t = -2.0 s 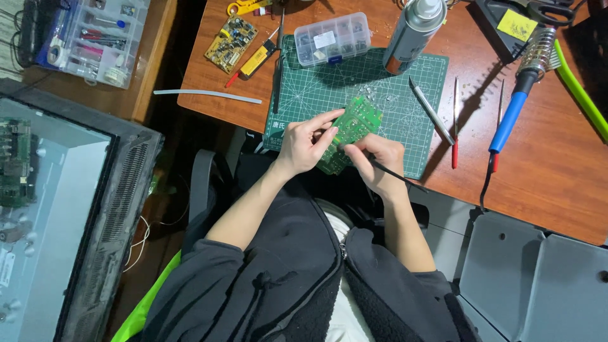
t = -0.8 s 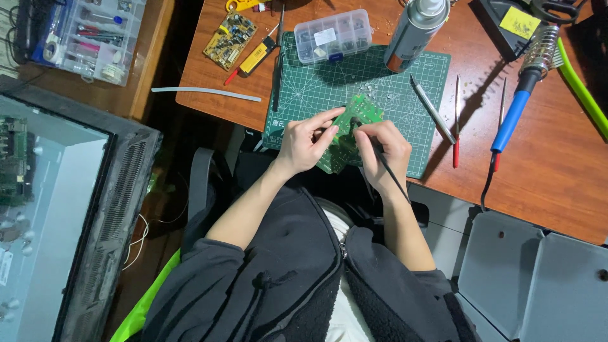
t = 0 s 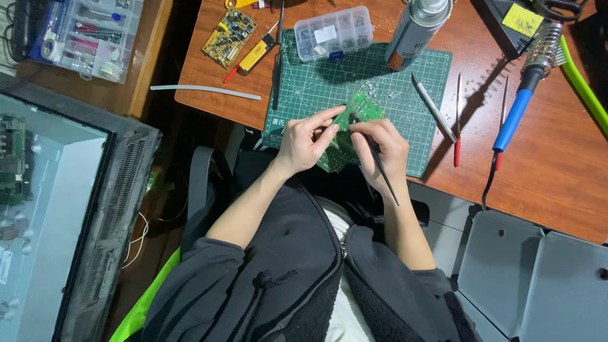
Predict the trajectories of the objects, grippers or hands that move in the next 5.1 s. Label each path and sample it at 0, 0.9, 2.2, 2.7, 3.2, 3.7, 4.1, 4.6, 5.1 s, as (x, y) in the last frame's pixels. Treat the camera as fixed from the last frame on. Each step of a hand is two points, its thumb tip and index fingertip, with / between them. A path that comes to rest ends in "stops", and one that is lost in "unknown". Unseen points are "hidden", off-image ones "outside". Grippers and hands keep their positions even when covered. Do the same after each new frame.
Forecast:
right hand: (355, 130)/(349, 127) (360, 130)/(350, 129) (349, 137)/(343, 138) (348, 137)/(344, 137) (348, 137)/(344, 137) (349, 136)/(344, 138) (349, 137)/(344, 137) (348, 137)/(344, 138) (360, 128)/(349, 132)

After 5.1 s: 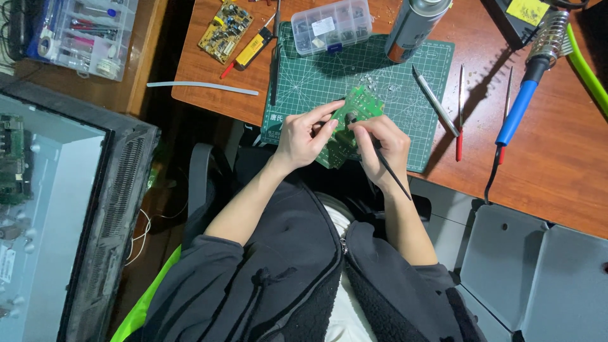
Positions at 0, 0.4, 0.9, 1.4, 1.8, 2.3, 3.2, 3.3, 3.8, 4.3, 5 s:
right hand: (359, 123)/(348, 127) (350, 130)/(350, 143) (359, 123)/(353, 134) (354, 127)/(351, 140) stops

